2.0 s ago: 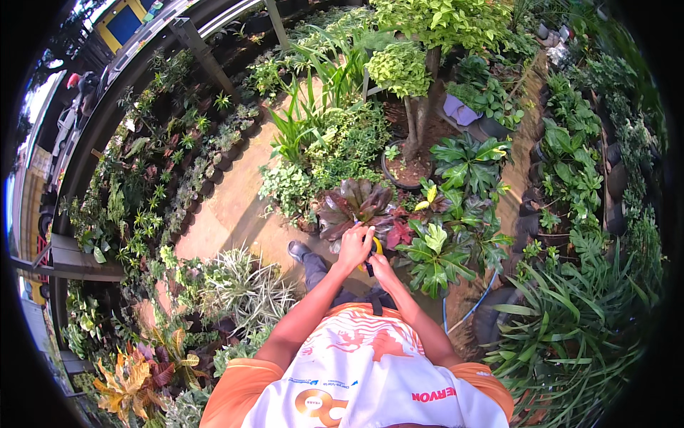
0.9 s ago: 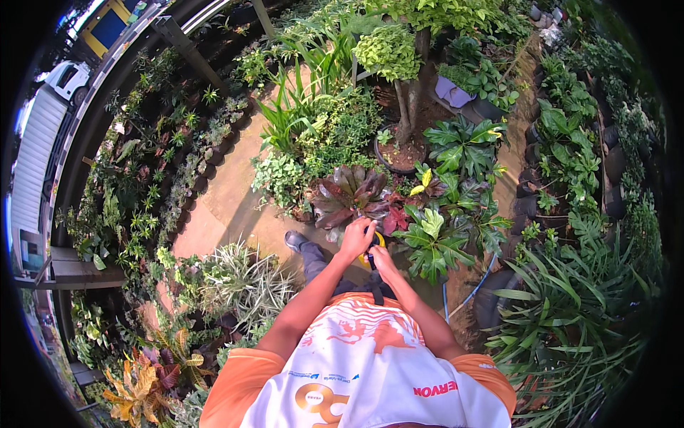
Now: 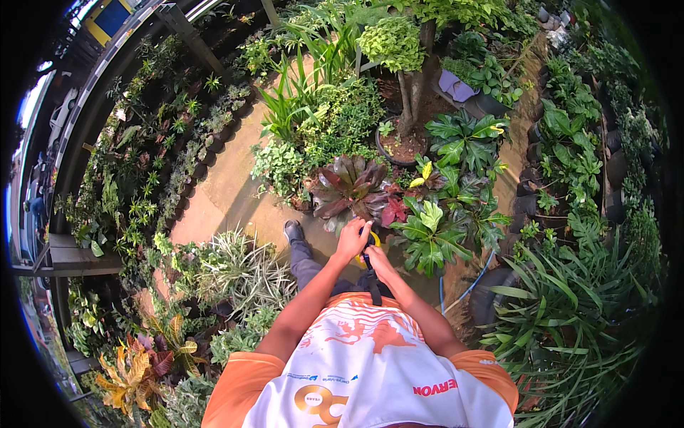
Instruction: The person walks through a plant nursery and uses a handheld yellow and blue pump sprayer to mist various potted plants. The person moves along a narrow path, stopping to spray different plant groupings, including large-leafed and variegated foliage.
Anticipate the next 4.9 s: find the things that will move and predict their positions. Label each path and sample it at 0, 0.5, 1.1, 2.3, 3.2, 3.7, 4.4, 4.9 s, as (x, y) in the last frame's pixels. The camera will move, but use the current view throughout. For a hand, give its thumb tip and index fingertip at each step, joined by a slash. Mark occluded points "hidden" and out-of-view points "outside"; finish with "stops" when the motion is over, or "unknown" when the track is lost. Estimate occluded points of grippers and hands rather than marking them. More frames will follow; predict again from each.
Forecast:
yellow and blue pump sprayer: (367, 245) (355, 241) (354, 244) (348, 244) (390, 250) (363, 242) (355, 232) (356, 228)
left hand: (370, 224)/(364, 229) (353, 220)/(347, 227) (351, 223)/(346, 229) (345, 225)/(339, 228) (392, 233)/(385, 232) (368, 225)/(360, 229) (353, 211)/(346, 215) (358, 207)/(353, 213)
right hand: (365, 249)/(361, 252) (351, 245)/(347, 250) (351, 248)/(347, 253) (347, 248)/(343, 254) (382, 252)/(377, 255) (362, 249)/(358, 253) (359, 228)/(351, 237) (371, 220)/(349, 236)

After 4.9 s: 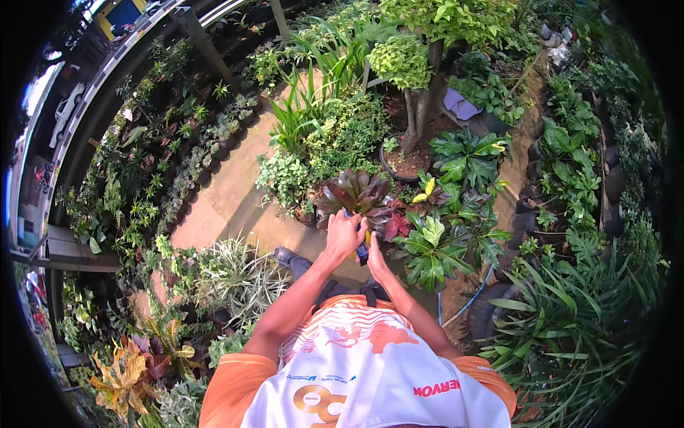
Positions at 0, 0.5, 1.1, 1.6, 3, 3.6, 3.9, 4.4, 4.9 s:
yellow and blue pump sprayer: (361, 241) (361, 247) (356, 248) (351, 244) (309, 203) (297, 191) (295, 177) (289, 186) (297, 184)
left hand: (365, 220)/(359, 226) (359, 213)/(354, 216) (354, 214)/(349, 222) (349, 222)/(344, 226) (313, 178)/(309, 180) (300, 168)/(296, 170) (288, 144)/(284, 148) (292, 153)/(288, 157) (293, 165)/(289, 169)
right hand: (376, 233)/(354, 249) (375, 232)/(357, 251) (373, 232)/(356, 255) (351, 245)/(346, 251) (312, 199)/(305, 208) (298, 193)/(292, 198) (295, 188)/(291, 191) (289, 190)/(282, 195) (295, 193)/(291, 197)

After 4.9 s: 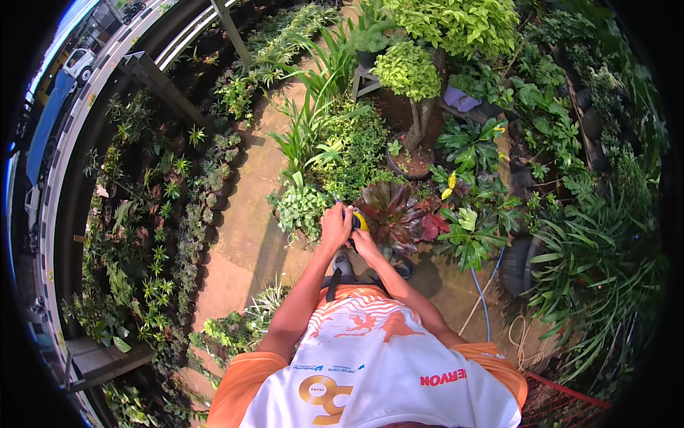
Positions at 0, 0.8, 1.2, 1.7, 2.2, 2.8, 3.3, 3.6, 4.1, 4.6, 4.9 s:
yellow and blue pump sprayer: (354, 224) (346, 228) (344, 230) (345, 240) (342, 233) (347, 234) (349, 236) (349, 234) stops
left hand: (349, 208)/(343, 212) (333, 196)/(340, 195) (331, 195)/(335, 198) (350, 211)/(342, 213) (341, 190)/(333, 198) (349, 212)/(342, 213) (348, 223)/(340, 223) (348, 220)/(340, 221) (334, 207)/(334, 211) (339, 201)/(346, 199) (339, 199)/(346, 201)

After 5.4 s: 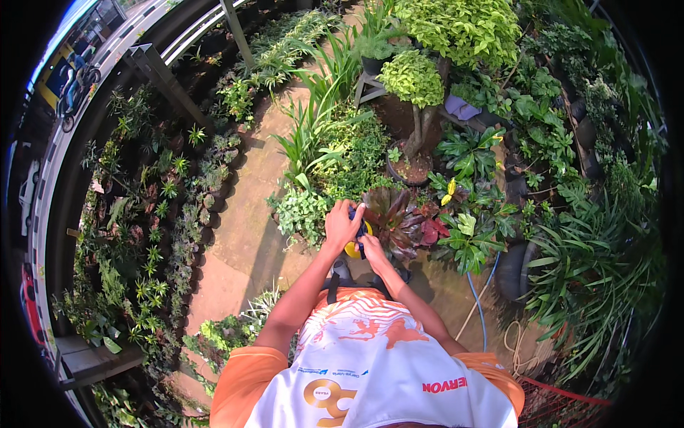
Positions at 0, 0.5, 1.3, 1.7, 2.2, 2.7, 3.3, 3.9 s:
left hand: (359, 204)/(350, 206) (343, 199)/(345, 205) (365, 210)/(352, 211) (362, 184)/(352, 189) (358, 208)/(353, 209) (359, 210)/(354, 211) (373, 213)/(366, 214) (363, 216)/(356, 218)

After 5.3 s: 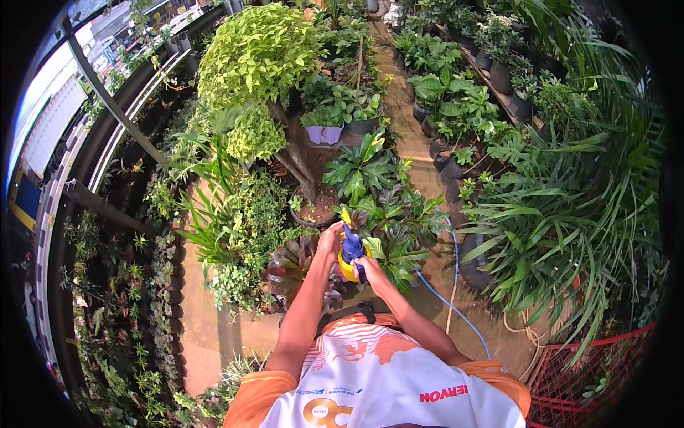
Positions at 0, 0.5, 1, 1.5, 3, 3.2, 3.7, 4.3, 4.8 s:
yellow and blue pump sprayer: (354, 257) (359, 269) (366, 266) (368, 264) (394, 284) (393, 288) (392, 296) (388, 287) (363, 291)
left hand: (342, 222)/(347, 223) (378, 235)/(365, 235) (378, 214)/(371, 215) (385, 219)/(377, 226) (405, 259)/(404, 261) (405, 263)/(403, 264) (404, 270)/(401, 269) (400, 262)/(397, 261) (364, 259)/(362, 261)
right hand: (357, 260)/(353, 266) (359, 264)/(358, 272) (361, 269)/(364, 276) (360, 271)/(364, 274) (397, 277)/(389, 282) (397, 280)/(390, 286) (394, 289)/(390, 293) (392, 280)/(387, 285) (366, 278)/(361, 286)

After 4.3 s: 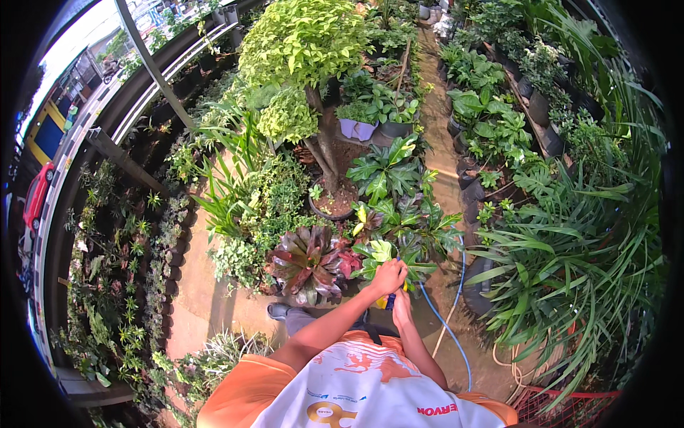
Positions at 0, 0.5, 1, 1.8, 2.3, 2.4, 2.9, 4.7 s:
yellow and blue pump sprayer: (389, 293) (363, 292) (306, 281) (285, 282) (286, 276) (287, 277) (264, 277) (227, 286)
left hand: (405, 271)/(403, 270) (371, 261)/(368, 263) (299, 262)/(297, 268) (277, 265)/(279, 273) (275, 267)/(275, 275) (277, 267)/(276, 274) (251, 267)/(252, 276) (204, 245)/(205, 253)
right hand: (394, 287)/(388, 291) (368, 280)/(362, 287) (307, 284)/(304, 291) (287, 285)/(284, 288) (284, 287)/(284, 294) (285, 287)/(286, 294) (263, 290)/(263, 295) (243, 286)/(240, 291)

